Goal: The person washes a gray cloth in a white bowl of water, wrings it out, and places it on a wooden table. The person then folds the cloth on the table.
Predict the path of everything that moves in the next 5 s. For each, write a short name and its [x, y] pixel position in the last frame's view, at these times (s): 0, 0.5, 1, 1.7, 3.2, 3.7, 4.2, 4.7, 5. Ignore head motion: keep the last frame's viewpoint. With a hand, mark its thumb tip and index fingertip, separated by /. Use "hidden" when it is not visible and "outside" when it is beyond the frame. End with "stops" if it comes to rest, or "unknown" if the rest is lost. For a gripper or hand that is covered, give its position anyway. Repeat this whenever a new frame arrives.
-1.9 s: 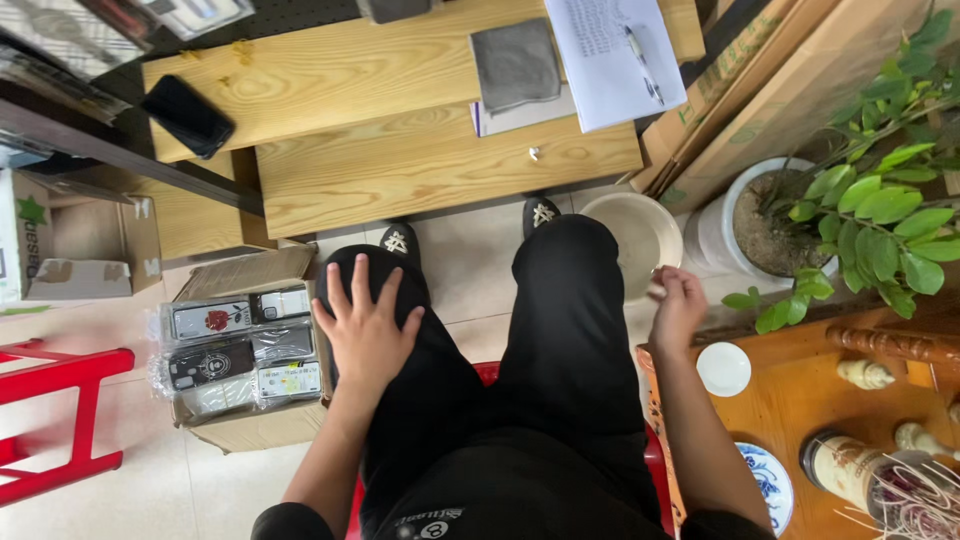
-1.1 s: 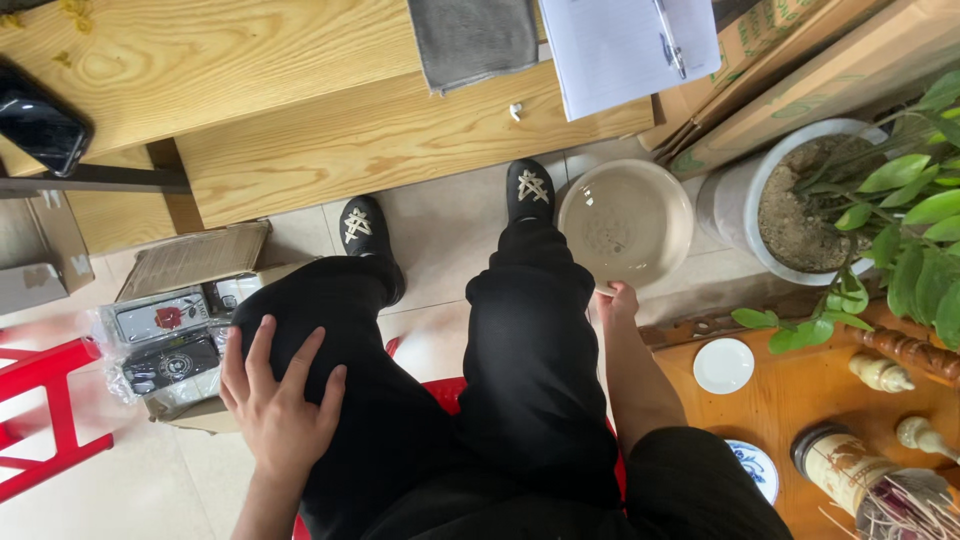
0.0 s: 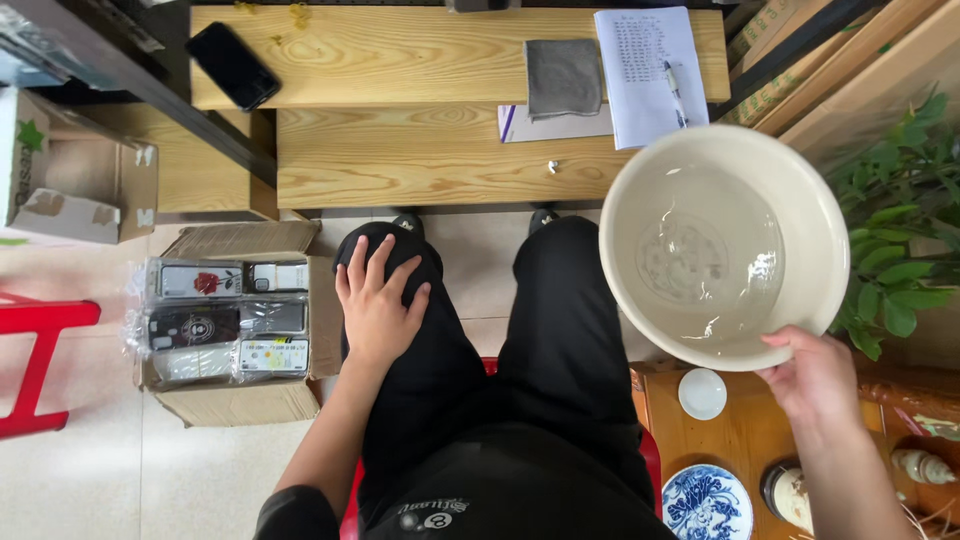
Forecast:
white plastic bowl: [723, 247] [555, 241] [504, 282] [510, 295] [507, 284] stops
gray cloth: [564, 78] [564, 78] [564, 78] [564, 78] [494, 258] [512, 267] [546, 229] [503, 281] [496, 242]
left hand: [427, 293]/[420, 270] [394, 285]/[387, 267] [440, 224]/[430, 200] [445, 241]/[441, 230] [504, 289]/[493, 268] [453, 263]/[449, 245] [433, 234]/[452, 228] [555, 264]/[569, 271] [437, 209]/[458, 205]
right hand: [760, 336]/[779, 320] [613, 314]/[626, 300] [553, 344]/[562, 333] [603, 177]/[607, 170] [526, 288]/[524, 279] [584, 284]/[583, 250] [632, 251]/[654, 225] [543, 346]/[531, 243] [562, 299]/[553, 269]

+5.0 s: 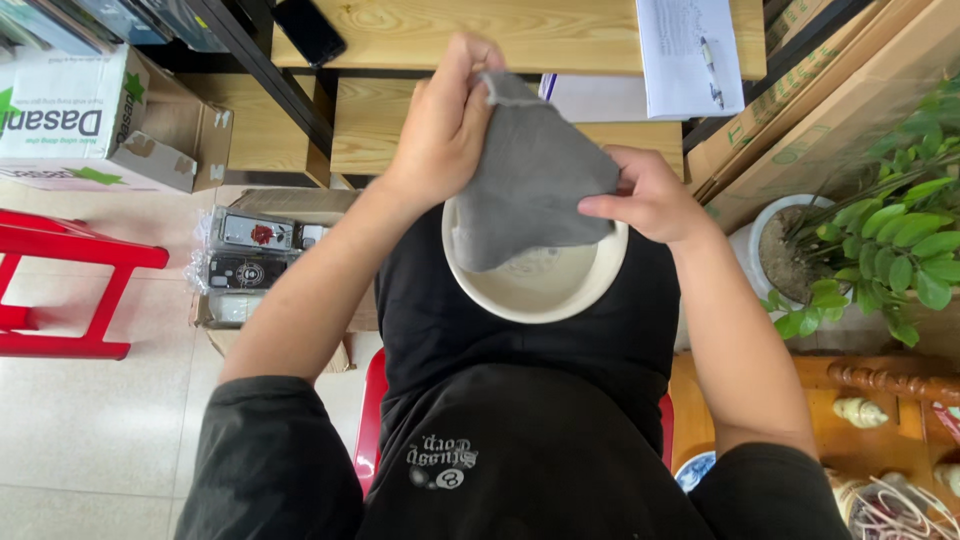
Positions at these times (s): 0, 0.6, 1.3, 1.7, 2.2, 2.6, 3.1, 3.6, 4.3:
gray cloth: [528, 180] [534, 222] [527, 222] [534, 232] [540, 224] [536, 228] [532, 222] [542, 210] [528, 242]
left hand: [481, 88]/[498, 83] [518, 249]/[524, 226] [504, 256]/[509, 215] [505, 245]/[503, 222] [500, 225]/[498, 210] [498, 240]/[504, 231] [503, 219]/[498, 214] [495, 182]/[492, 178] [504, 247]/[498, 233]
right hand: [583, 212]/[577, 187] [523, 252]/[521, 237] [544, 264]/[535, 231] [563, 245]/[559, 235] [582, 227]/[586, 215] [567, 238]/[572, 236] [559, 225]/[565, 230] [602, 188]/[595, 190] [558, 247]/[558, 230]

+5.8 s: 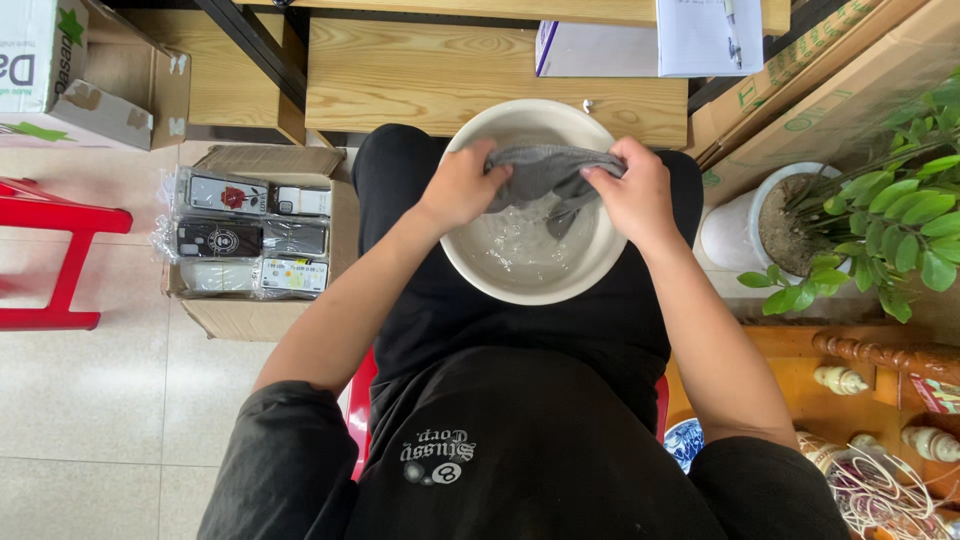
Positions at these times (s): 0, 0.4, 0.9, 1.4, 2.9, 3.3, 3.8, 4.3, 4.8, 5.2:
gray cloth: [549, 179] [532, 194] [525, 203] [537, 220] [526, 210] [531, 197] [527, 192] [533, 197] [524, 192] [541, 191]
left hand: [509, 176]/[500, 165] [504, 156]/[510, 170] [519, 182]/[517, 190] [539, 180]/[543, 201] [506, 187]/[489, 190] [518, 166]/[509, 176] [534, 174]/[539, 194] [526, 170]/[528, 191] [504, 199]/[493, 194] [514, 198]/[507, 177]
right hand: [590, 177]/[608, 172] [562, 164]/[567, 181] [529, 182]/[531, 185] [549, 168]/[538, 186] [537, 192]/[556, 195] [550, 150]/[540, 161] [544, 155]/[536, 183] [531, 184]/[519, 206] [542, 208]/[550, 185] [576, 175]/[581, 176]

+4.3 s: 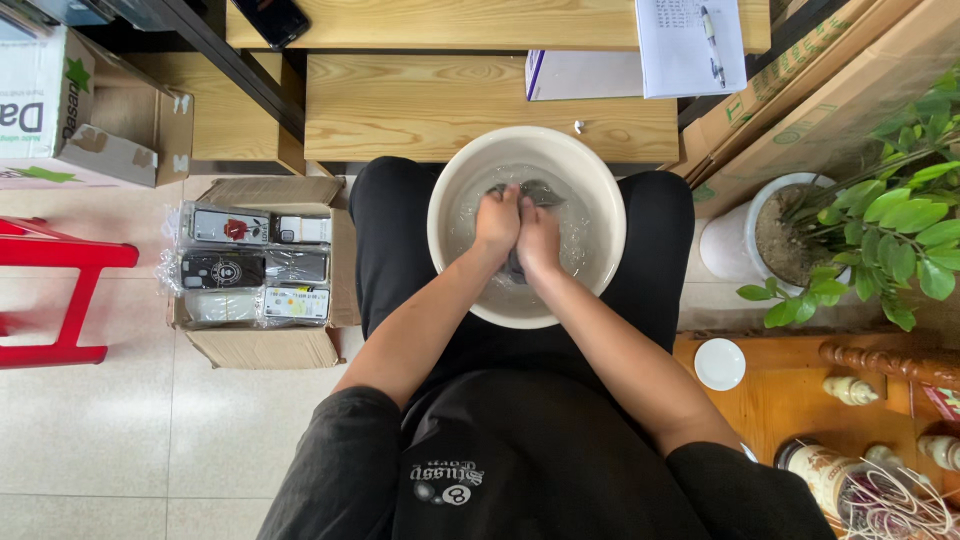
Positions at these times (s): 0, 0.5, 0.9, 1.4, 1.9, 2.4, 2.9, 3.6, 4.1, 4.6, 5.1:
gray cloth: [525, 214] [517, 210] [533, 208] [528, 216] [524, 224] [523, 237] [528, 240] [524, 232] [524, 217] [525, 226] [524, 232]
left hand: [517, 189]/[520, 209] [497, 218]/[486, 213] [507, 216]/[499, 196] [494, 218]/[494, 209] [523, 170]/[534, 188] [516, 185]/[531, 195] [522, 203]/[538, 219] [509, 197]/[492, 207] [506, 181]/[505, 195] [523, 190]/[532, 198] [514, 182]/[526, 194]
right hand: [522, 203]/[512, 224] [535, 226]/[543, 202] [567, 192]/[573, 192] [558, 213]/[562, 211] [538, 170]/[530, 193] [529, 193]/[525, 217] [535, 186]/[529, 203] [537, 192]/[549, 210] [547, 180]/[531, 191] [533, 181]/[526, 204] [527, 181]/[516, 208]

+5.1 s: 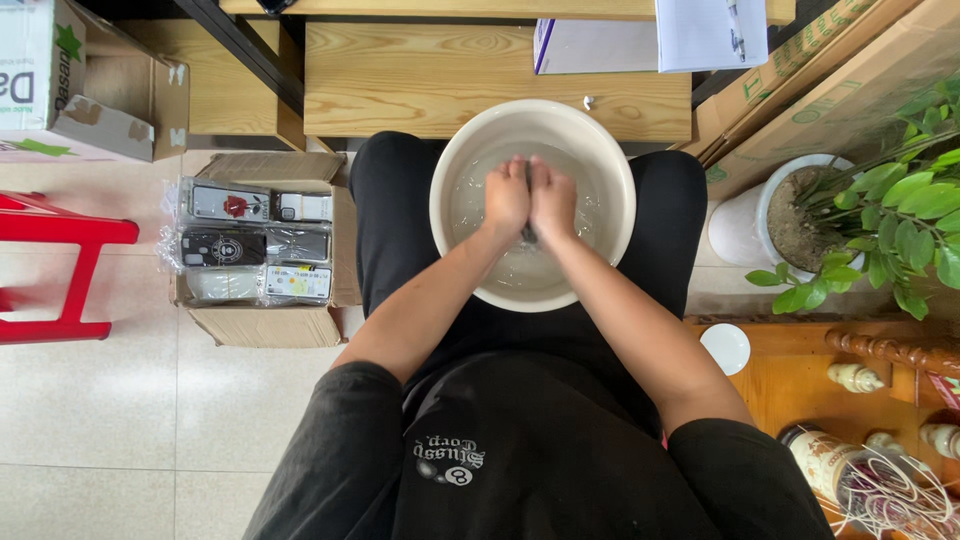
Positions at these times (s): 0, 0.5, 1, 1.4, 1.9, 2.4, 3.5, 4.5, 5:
gray cloth: [530, 210] [530, 210] [528, 206] [523, 200] [523, 193] [530, 204] [535, 218] [536, 189] [534, 220]
left hand: [520, 157]/[533, 170] [529, 150]/[539, 167] [520, 140]/[532, 152] [521, 146]/[522, 162] [516, 167]/[499, 164] [533, 144]/[541, 162] [540, 168]/[551, 191] [520, 154]/[519, 174] [541, 158]/[556, 177]
right hand: [534, 155]/[522, 184] [545, 157]/[525, 178] [540, 156]/[524, 180] [539, 173]/[530, 191] [537, 157]/[544, 174] [541, 157]/[529, 179] [549, 157]/[533, 173] [551, 162]/[544, 169] [543, 143]/[539, 165]

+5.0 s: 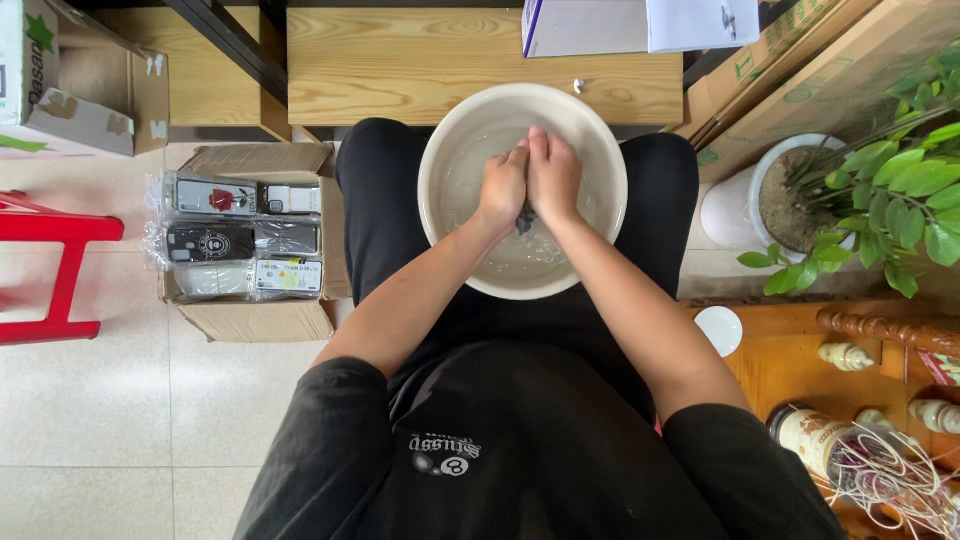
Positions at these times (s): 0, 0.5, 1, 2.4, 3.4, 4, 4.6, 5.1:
gray cloth: [525, 212] [516, 220] [511, 205] [529, 209] [522, 193] [534, 191] [537, 155] [521, 194]
left hand: [530, 148]/[546, 167] [516, 140]/[529, 158] [516, 143]/[516, 165] [534, 143]/[549, 162] [493, 200]/[500, 189] [497, 201]/[500, 175] [509, 152]/[510, 148] [496, 203]/[500, 195]
right hand: [532, 133]/[528, 156] [529, 166]/[510, 186] [522, 159]/[515, 185] [540, 128]/[530, 158] [535, 225]/[536, 201] [548, 157]/[547, 163] [556, 117]/[560, 130] [531, 206]/[530, 195]

